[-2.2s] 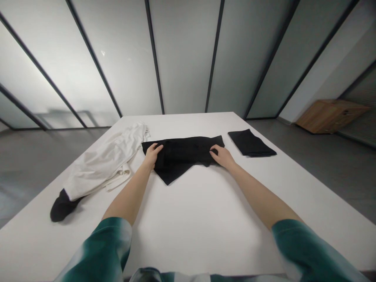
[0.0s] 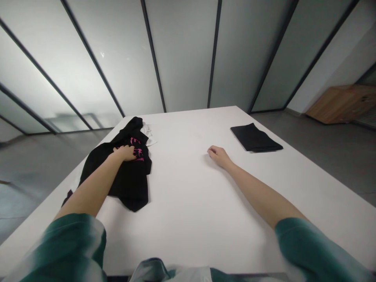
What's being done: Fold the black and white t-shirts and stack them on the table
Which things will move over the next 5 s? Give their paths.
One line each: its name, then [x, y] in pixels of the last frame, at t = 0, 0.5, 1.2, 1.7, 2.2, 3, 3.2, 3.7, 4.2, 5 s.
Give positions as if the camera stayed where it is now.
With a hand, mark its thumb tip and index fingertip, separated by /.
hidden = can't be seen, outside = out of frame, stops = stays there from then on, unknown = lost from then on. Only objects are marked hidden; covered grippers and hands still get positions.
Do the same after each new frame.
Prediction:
black t-shirt with pink print: [122, 166] [116, 162] [113, 171] stops
black Nike t-shirt: [255, 139] [255, 139] [255, 139] [255, 138] [231, 142] [191, 153] [192, 151] [200, 152] [198, 161] [191, 149]
left hand: [143, 154]/[137, 151] [138, 183]/[141, 164] [181, 161]/[181, 150] [184, 159]/[184, 155] [184, 159]/[184, 155] [193, 163]/[191, 150] [184, 152]/[184, 152] [192, 156]/[193, 157] [155, 142]/[153, 139] [188, 163]/[184, 156]
right hand: [209, 151]/[209, 154] [208, 152]/[209, 155] [213, 147]/[213, 149] [233, 146]/[235, 145] [208, 153]/[206, 149] [198, 159]/[195, 150] [197, 161]/[197, 147] [201, 159]/[201, 157] [240, 133]/[234, 134] [204, 161]/[206, 155]

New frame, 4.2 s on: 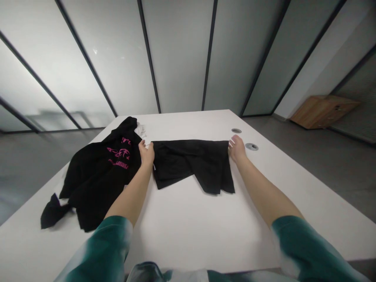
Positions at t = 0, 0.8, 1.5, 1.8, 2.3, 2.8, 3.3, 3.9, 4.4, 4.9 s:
black Nike t-shirt: [193, 161] [186, 150] [189, 152] [185, 161] [150, 165] [123, 168] [116, 168] [99, 167] [96, 171] [96, 171]
left hand: [149, 142]/[147, 139] [183, 164]/[178, 157] [169, 132]/[173, 137] [182, 145]/[181, 144] unknown
right hand: [233, 135]/[227, 136] [199, 162]/[201, 156] [209, 129]/[207, 138] [195, 134]/[188, 144] [218, 143]/[217, 149] [215, 147]/[215, 153] [215, 149]/[215, 154] [215, 150]/[215, 154] [214, 149]/[214, 154] [214, 149]/[212, 152]

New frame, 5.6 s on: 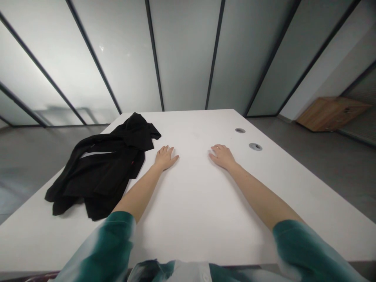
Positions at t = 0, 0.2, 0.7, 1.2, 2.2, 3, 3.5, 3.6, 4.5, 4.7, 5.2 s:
black Nike t-shirt: [105, 165] [105, 165] [105, 165] [105, 165] [105, 165] [105, 165] [105, 165] [105, 165] [105, 165] [105, 165] [115, 159]
right hand: [210, 154]/[211, 148] [204, 158]/[207, 148] stops

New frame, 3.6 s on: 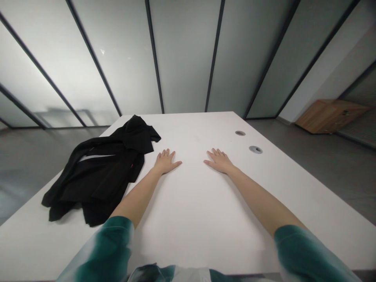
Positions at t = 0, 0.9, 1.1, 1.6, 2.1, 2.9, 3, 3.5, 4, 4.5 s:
black Nike t-shirt: [103, 169] [103, 169] [103, 169] [113, 162] [149, 167] [191, 155] [197, 155] [193, 160] [183, 157] [196, 156]
left hand: [181, 161]/[173, 152] [163, 150]/[161, 144] [147, 145]/[132, 135] [156, 147]/[153, 143] [183, 164]/[183, 166] [182, 152]/[182, 144] [186, 153]/[186, 141] [199, 146]/[202, 145] [180, 128]/[178, 132] [199, 161]/[196, 140]

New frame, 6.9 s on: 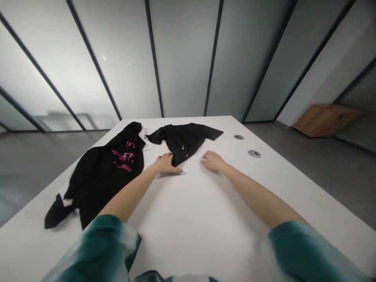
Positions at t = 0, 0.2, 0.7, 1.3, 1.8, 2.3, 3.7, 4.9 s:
black Nike t-shirt: [184, 139] [185, 141] [186, 148] [192, 158] [194, 161] [194, 163] [195, 173] [199, 176]
left hand: [181, 168]/[175, 158] [182, 160]/[181, 161] [176, 154]/[177, 151] [176, 160]/[175, 154] [169, 162]/[160, 167] [178, 179]/[177, 160] [180, 159]/[173, 155] [181, 160]/[174, 152]
right hand: [201, 160]/[202, 159] [194, 160]/[197, 159] [199, 152]/[199, 149] [215, 156]/[212, 151] [211, 168]/[212, 161] [204, 159]/[208, 152] [205, 156]/[208, 152] [228, 150]/[229, 148]

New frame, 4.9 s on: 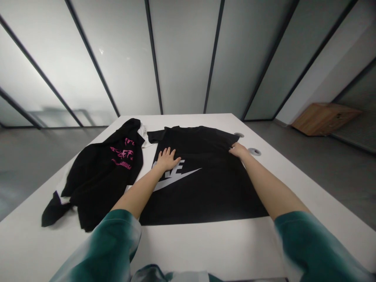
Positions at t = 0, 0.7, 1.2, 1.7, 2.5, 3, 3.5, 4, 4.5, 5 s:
black Nike t-shirt: [199, 174] [197, 177] [198, 181] [199, 182] [197, 182] stops
left hand: [180, 157]/[174, 150] [181, 156]/[176, 148] [182, 159]/[178, 150] [183, 160]/[178, 151] [184, 160]/[179, 151] [183, 159]/[178, 151] [175, 148]/[175, 148] [154, 143]/[150, 138] [151, 139]/[151, 136] [179, 146]/[179, 140]
right hand: [228, 148]/[229, 146] [212, 154]/[215, 150] [234, 142]/[242, 143] unknown

